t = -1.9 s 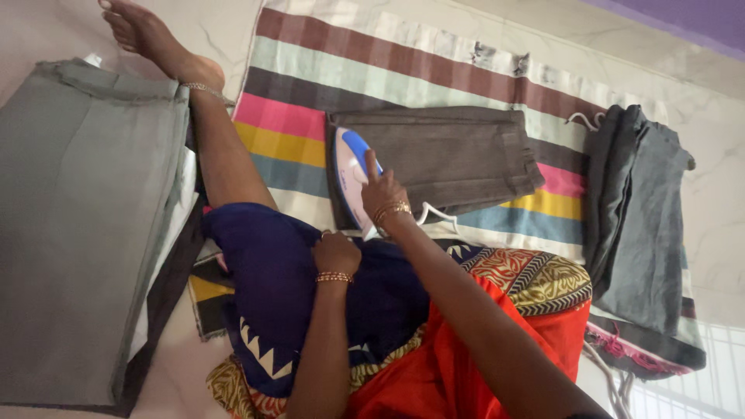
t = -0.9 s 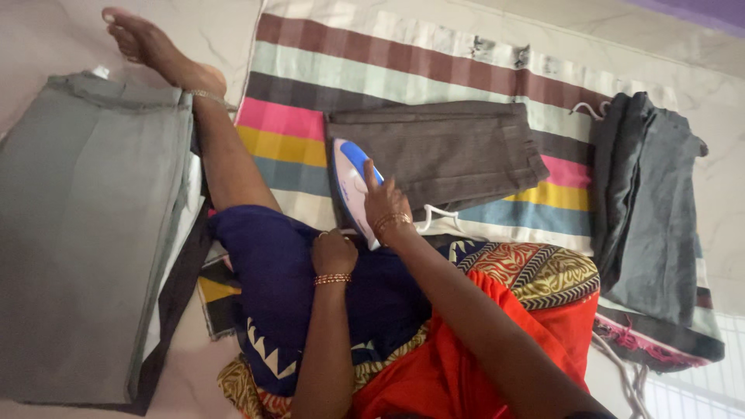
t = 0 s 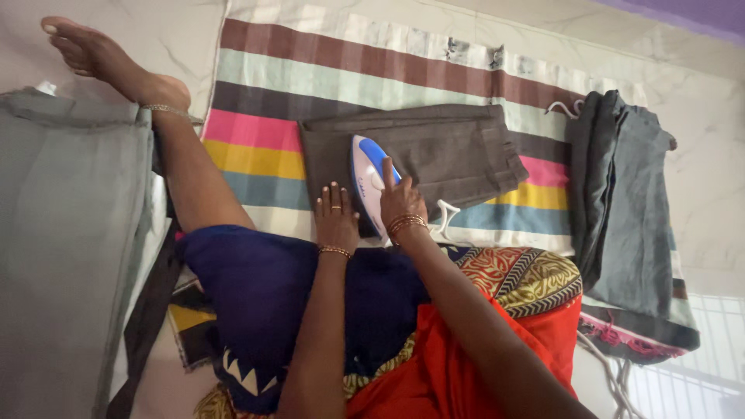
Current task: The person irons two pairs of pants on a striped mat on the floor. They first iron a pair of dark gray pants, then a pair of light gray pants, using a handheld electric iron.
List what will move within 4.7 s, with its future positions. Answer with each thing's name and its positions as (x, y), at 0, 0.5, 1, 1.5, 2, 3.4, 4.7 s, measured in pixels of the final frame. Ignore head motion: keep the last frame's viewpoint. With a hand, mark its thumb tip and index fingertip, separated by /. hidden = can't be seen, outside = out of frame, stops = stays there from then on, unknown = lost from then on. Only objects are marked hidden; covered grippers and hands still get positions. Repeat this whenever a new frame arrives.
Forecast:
blue and white electric iron: (372, 184) (391, 187) (410, 153) (440, 165) (452, 166) (473, 156) (497, 149)
right hand: (386, 192)/(392, 157) (401, 198)/(409, 162) (420, 158)/(431, 124) (450, 170)/(463, 138) (461, 171)/(476, 139) (481, 160)/(498, 130) (509, 153)/(524, 124)

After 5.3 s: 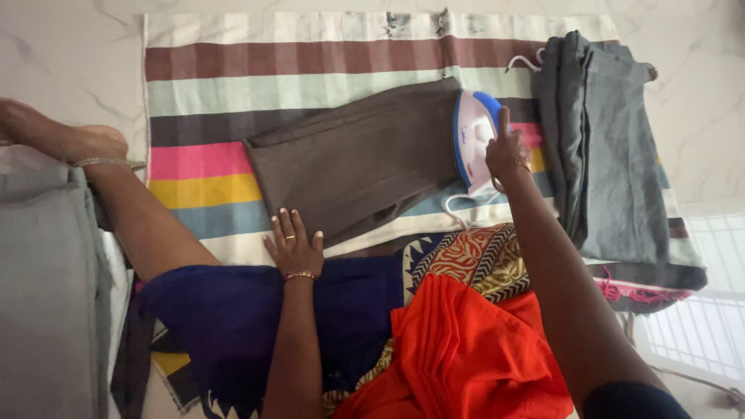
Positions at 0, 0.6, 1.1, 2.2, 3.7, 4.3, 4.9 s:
blue and white electric iron: (477, 137) (474, 112) (479, 159) (387, 182) (367, 167) (361, 149) (364, 170)
left hand: (319, 233)/(293, 211) (320, 234)/(292, 212) (319, 233)/(292, 210) (357, 234)/(336, 205) (362, 241)/(339, 210) (358, 244)/(338, 212) (353, 253)/(333, 220)
right hand: (490, 143)/(508, 108) (488, 116)/(501, 80) (493, 161)/(509, 127) (397, 190)/(405, 152) (379, 172)/(380, 139) (372, 150)/(373, 115) (380, 176)/(377, 141)

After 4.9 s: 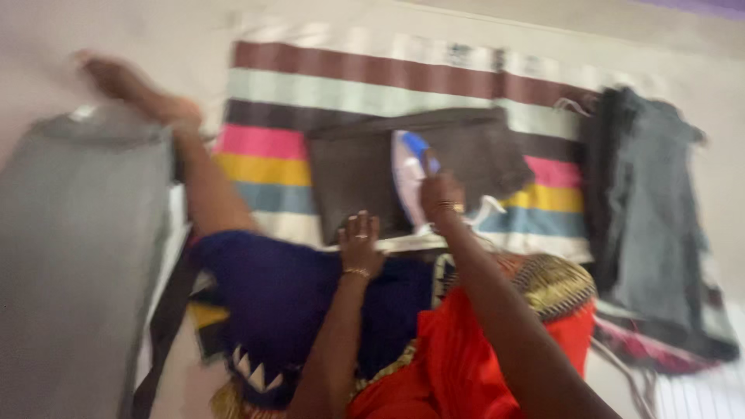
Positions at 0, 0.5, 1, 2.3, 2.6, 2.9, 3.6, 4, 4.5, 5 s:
blue and white electric iron: (413, 175) (419, 191) (383, 182) (375, 212) (343, 201) (341, 174) (356, 182) (372, 201) (383, 212) (388, 220)
left hand: (385, 252)/(373, 217) (379, 247)/(366, 217) (367, 245)/(356, 218) (365, 261)/(336, 239) (367, 265)/(340, 251) (368, 264)/(342, 253) (367, 259)/(350, 254) (369, 258)/(352, 250) (370, 261)/(356, 252) (367, 256)/(359, 250)
right hand: (427, 183)/(431, 151) (428, 195)/(439, 159) (393, 186)/(404, 153) (385, 216)/(393, 180) (351, 203)/(361, 167) (349, 178)/(359, 144) (367, 186)/(372, 152) (384, 206)/(388, 172) (395, 221)/(397, 187) (405, 230)/(408, 198)

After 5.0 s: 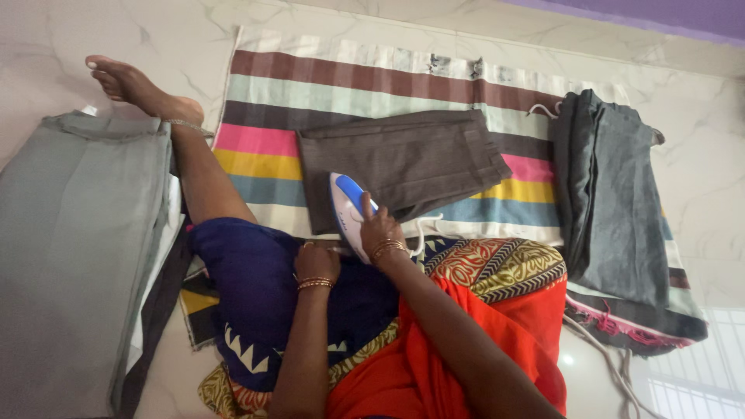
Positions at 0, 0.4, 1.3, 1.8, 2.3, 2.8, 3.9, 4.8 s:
blue and white electric iron: (352, 213) (385, 193) (379, 163) (389, 179) (386, 160) (421, 189) (441, 165) (476, 164)
left hand: (332, 250)/(325, 244) (340, 218)/(325, 196) (348, 211)/(327, 188) (347, 214)/(325, 191) stops
right hand: (368, 222)/(370, 192) (396, 199)/(409, 167) (390, 168)/(399, 137) (400, 187)/(410, 157) (395, 165)/(406, 136) (432, 197)/(444, 165) (452, 171)/(464, 141) (487, 170)/(499, 141)

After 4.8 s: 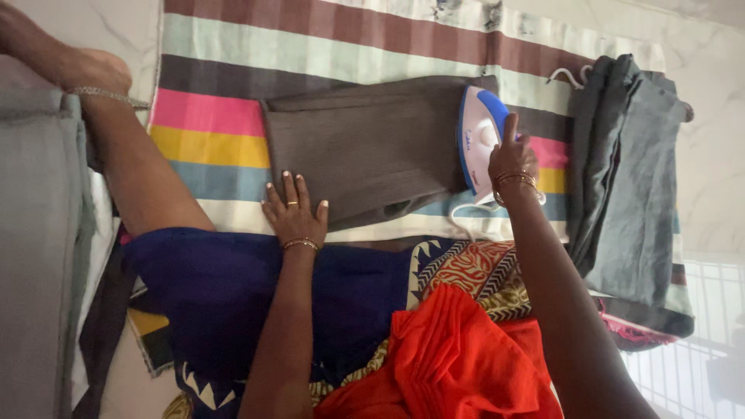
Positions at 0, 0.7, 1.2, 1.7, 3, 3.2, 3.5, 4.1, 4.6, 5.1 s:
blue and white electric iron: (483, 140) (496, 114) (525, 151) (618, 140) (588, 191) (586, 186) (592, 190) (635, 220) stops
left hand: (325, 202)/(298, 176) (326, 203)/(299, 177) (326, 205)/(298, 177) (319, 211)/(293, 182) (311, 213)/(287, 186) (311, 214)/(288, 186) (311, 213)/(289, 185) (282, 183)/(256, 175) (281, 170)/(272, 173) (291, 159)/(282, 156)
right hand: (496, 148)/(516, 113) (510, 118)/(532, 84) (535, 161)/(565, 137) (576, 171)/(618, 161) (541, 208)/(555, 198) (540, 207)/(554, 199) (547, 212)/(562, 206) (530, 243)/(547, 235) (522, 244)/(536, 235) (521, 244)/(535, 235)

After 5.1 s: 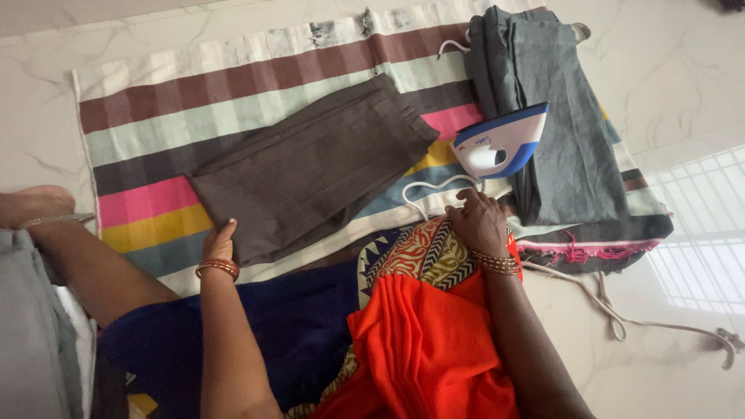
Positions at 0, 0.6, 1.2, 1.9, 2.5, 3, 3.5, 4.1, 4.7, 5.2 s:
dark brownish-gray pants: (312, 169) (316, 161) (345, 133) (318, 120) outside (613, 24) (567, 113) (553, 131) (550, 119) (550, 119)
left hand: (232, 218)/(230, 218) (238, 196)/(232, 185) (281, 147)/(278, 142) (255, 116)/(263, 109) outside (617, 46)/(599, 78) (564, 193)/(561, 206) (531, 261)/(524, 257) (516, 281)/(516, 278) (524, 286)/(526, 280)
right hand: (449, 209)/(460, 197) (447, 211)/(457, 199) (316, 201)/(311, 144) (334, 118)/(324, 101) unknown

